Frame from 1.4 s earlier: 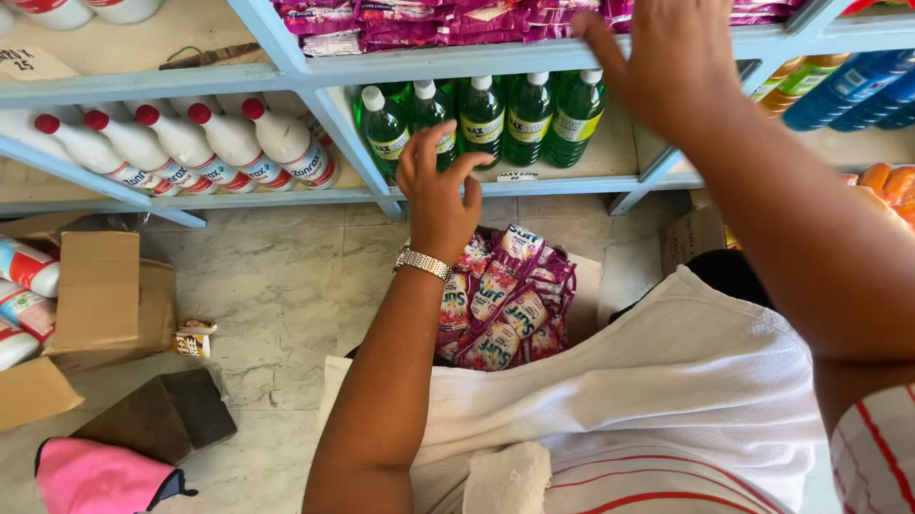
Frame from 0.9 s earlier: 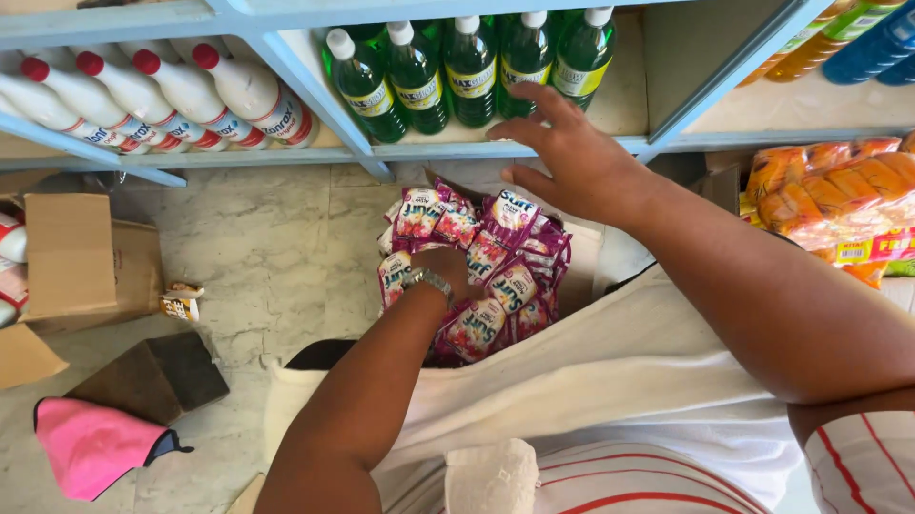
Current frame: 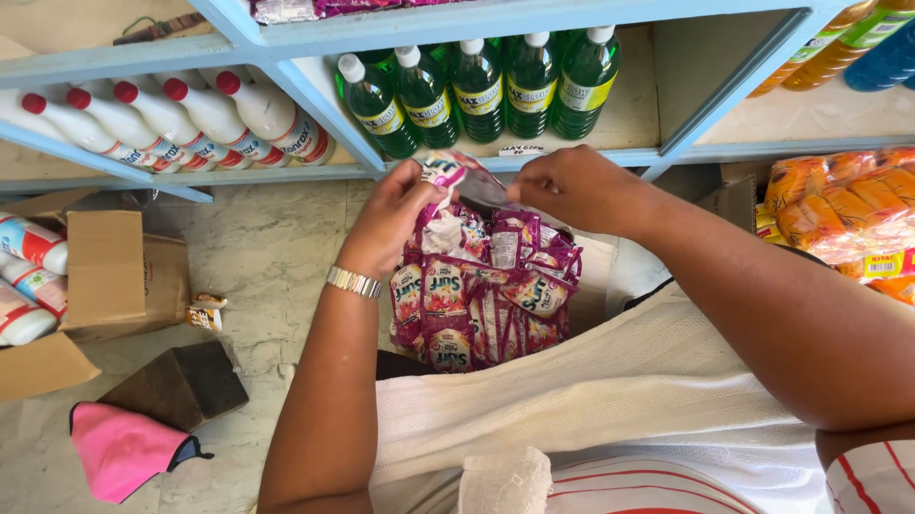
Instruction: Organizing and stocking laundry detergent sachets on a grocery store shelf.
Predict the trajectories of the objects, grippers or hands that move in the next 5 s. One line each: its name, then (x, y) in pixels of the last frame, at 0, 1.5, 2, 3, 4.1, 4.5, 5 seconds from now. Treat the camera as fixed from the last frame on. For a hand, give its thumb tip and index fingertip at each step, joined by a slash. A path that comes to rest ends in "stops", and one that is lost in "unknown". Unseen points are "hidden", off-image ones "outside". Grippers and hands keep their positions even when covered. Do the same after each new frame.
purple Surf detergent sachet strip: (460, 207) (494, 212) (513, 223) (512, 230) (507, 234) (507, 228) (503, 200)
left hand: (442, 187)/(442, 187) (445, 184)/(414, 118) (472, 198)/(413, 107) (467, 185)/(464, 145) (468, 177)/(470, 161) (476, 181)/(476, 169) (454, 180)/(445, 127)
right hand: (519, 202)/(512, 195) (505, 170)/(494, 168) (530, 160)/(509, 145) (526, 165)/(521, 118) (537, 151)/(529, 136) (508, 232)/(492, 198) (499, 224)/(481, 179)

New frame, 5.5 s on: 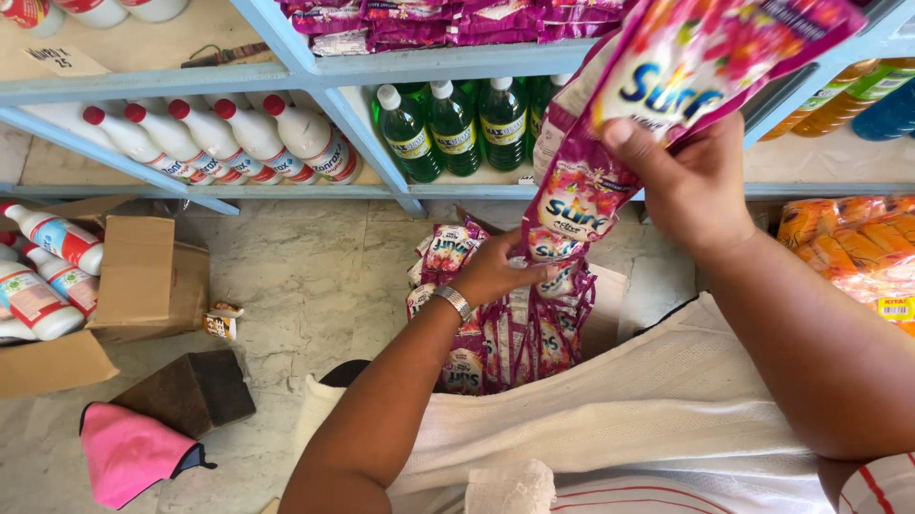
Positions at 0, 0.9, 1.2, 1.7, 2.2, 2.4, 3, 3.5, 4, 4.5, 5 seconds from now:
purple Surf detergent sachet strip: (608, 157) (612, 176) (546, 188) (522, 209) (507, 210) (506, 220) (521, 219) (513, 196) (469, 194) (436, 194) (481, 209)
left hand: (553, 276)/(548, 234) (496, 247)/(520, 184) (524, 214)/(519, 188) (509, 187)/(500, 159) (481, 182)/(471, 173) (482, 182)/(474, 175) (480, 177)/(503, 171) (497, 181)/(508, 172) (464, 198)/(454, 163) (383, 148)/(410, 135) (420, 162)/(438, 163)
right hand: (609, 139)/(624, 103) (613, 118)/(618, 101) (548, 189)/(542, 163) (531, 226)/(509, 199) (508, 226)/(502, 211) (502, 248)/(497, 216) (520, 196)/(512, 177) (509, 206)/(521, 169) (499, 271)/(490, 234) (488, 276)/(472, 225) (519, 244)/(526, 178)

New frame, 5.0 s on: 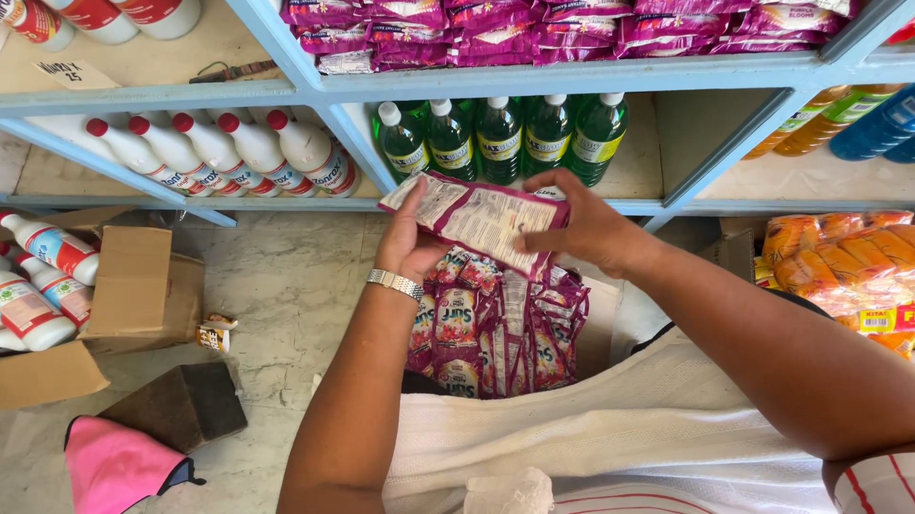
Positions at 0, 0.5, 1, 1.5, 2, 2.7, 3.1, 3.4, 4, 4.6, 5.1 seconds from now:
purple Surf detergent sachet strip: (479, 221) (476, 213) (496, 207) (435, 180) (564, 275) (596, 212) (566, 206) (554, 219) (541, 222) (599, 170) (727, 39)
left hand: (419, 176)/(437, 176) (403, 172)/(418, 168) (428, 177)/(438, 170) (465, 177)/(443, 154) (590, 324)/(602, 306) (588, 270)/(583, 242) (551, 219)/(544, 180) (547, 215)/(535, 193) (529, 205)/(519, 192) (471, 195)/(501, 192) (547, 182)/(549, 161)
right hand: (517, 256)/(523, 192) (521, 244)/(522, 180) (546, 223)/(558, 145) (536, 210)/(533, 209) (553, 182)/(519, 213) (614, 158)/(586, 159) (562, 209)/(555, 185) (544, 230)/(539, 193) (539, 253)/(533, 206) (608, 168)/(601, 163) unknown

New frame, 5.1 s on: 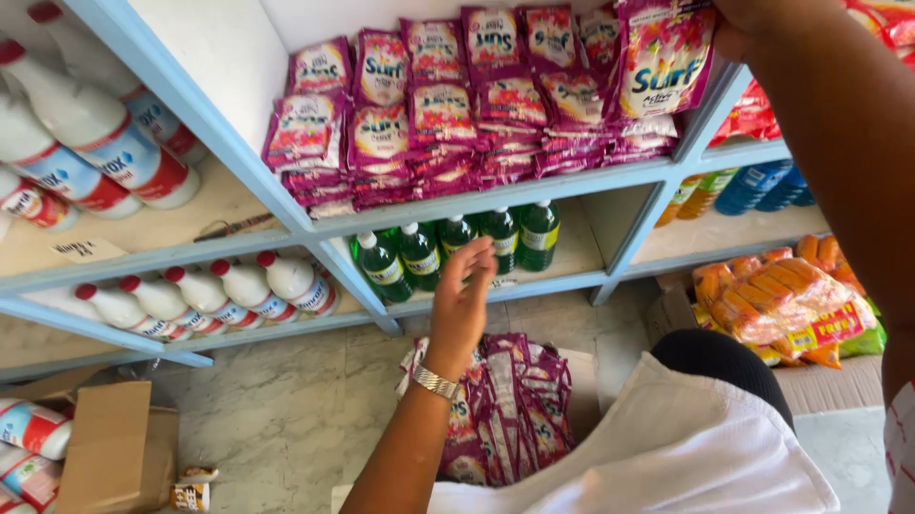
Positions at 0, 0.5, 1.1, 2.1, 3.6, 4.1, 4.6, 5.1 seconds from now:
purple Surf detergent sachet strip: (591, 137) (658, 28) (578, 38) hidden hidden hidden hidden hidden
purple Surf detergent sachet strip: (463, 435) (463, 435) (463, 435) (463, 435) (463, 435) (463, 435) (490, 409) (568, 390)
left hand: (487, 260)/(487, 242) (667, 60)/(605, 28) (642, 84)/(616, 66) (658, 149)/(674, 95) (564, 266)/(573, 258) (479, 311)/(469, 309) (462, 379)/(442, 377) (490, 348)/(491, 347)

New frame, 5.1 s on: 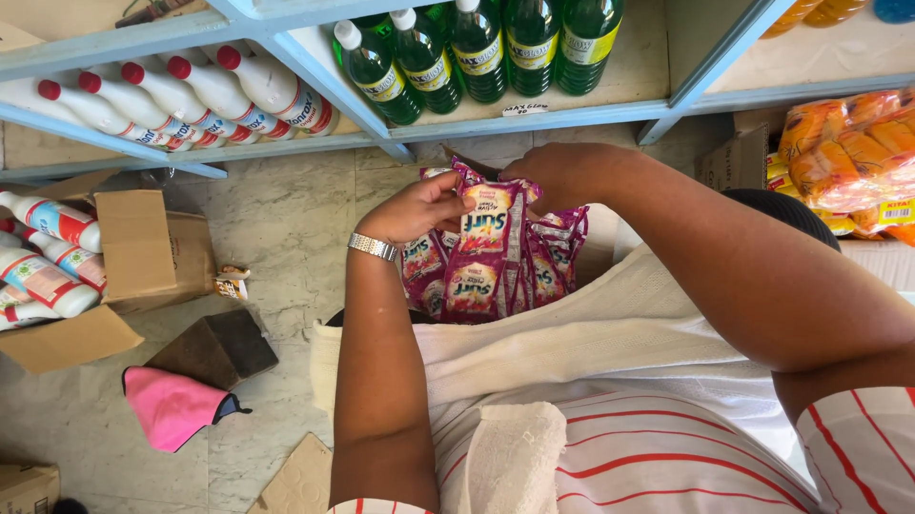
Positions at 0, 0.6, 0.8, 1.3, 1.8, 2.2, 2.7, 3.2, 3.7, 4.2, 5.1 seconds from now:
purple Surf detergent sachet strip: (482, 246) (381, 183) (377, 182) hidden hidden hidden hidden hidden hidden hidden hidden
left hand: (472, 202)/(476, 202) (410, 134)/(421, 107) (393, 126)/(411, 101) (480, 158)/(477, 131) (427, 125)/(425, 92) (456, 137)/(418, 85) (453, 134)/(438, 98) (456, 137)/(437, 94) (456, 133)/(448, 115) (471, 136)/(462, 111) (483, 158)/(436, 106)
right hand: (534, 218)/(503, 183) (501, 203)/(486, 187) (504, 183)/(488, 179) (509, 107)/(495, 93) (489, 157)/(470, 152) (513, 110)/(510, 111) (516, 108)/(521, 98) (512, 122)/(495, 89) (520, 118)/(506, 70) (513, 120)/(507, 100) (513, 124)/(498, 107)

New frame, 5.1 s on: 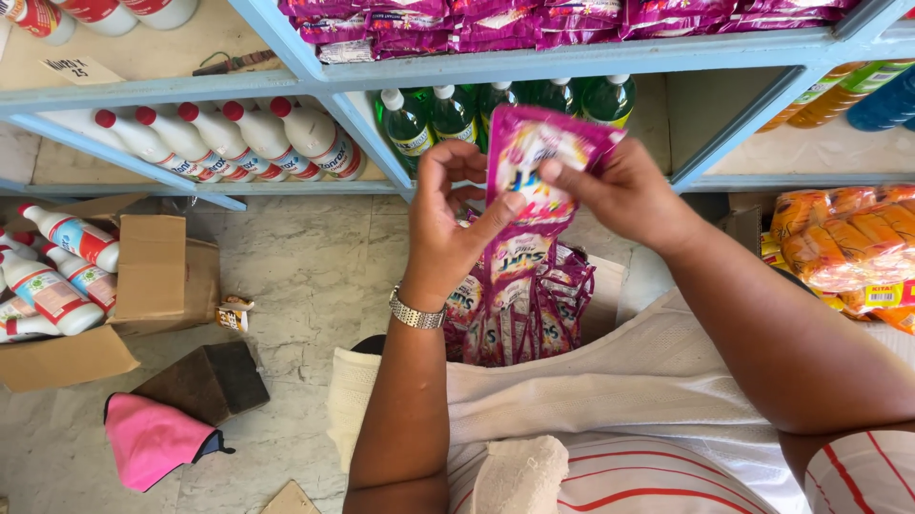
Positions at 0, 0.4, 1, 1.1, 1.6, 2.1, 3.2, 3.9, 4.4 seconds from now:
purple Surf detergent sachet strip: (533, 193) (615, 131) (663, 156) (663, 156) (657, 150) (585, 162) (531, 186) (515, 175) (538, 188)
left hand: (518, 201)/(480, 153) (562, 242)/(552, 202) (557, 286)/(551, 268) (547, 287)/(539, 267) (520, 226)/(538, 201) (547, 209)/(551, 182) (505, 168)/(493, 160) (495, 171)/(479, 176) (519, 167)/(488, 145)
right hand: (546, 174)/(532, 159) (670, 71)/(655, 51) (839, 10)/(825, 13) (850, 9)/(842, 13) (808, 15)/(804, 12) (603, 115)/(588, 111) (556, 170)/(520, 164) (554, 155)/(563, 138) (567, 141)/(577, 143)

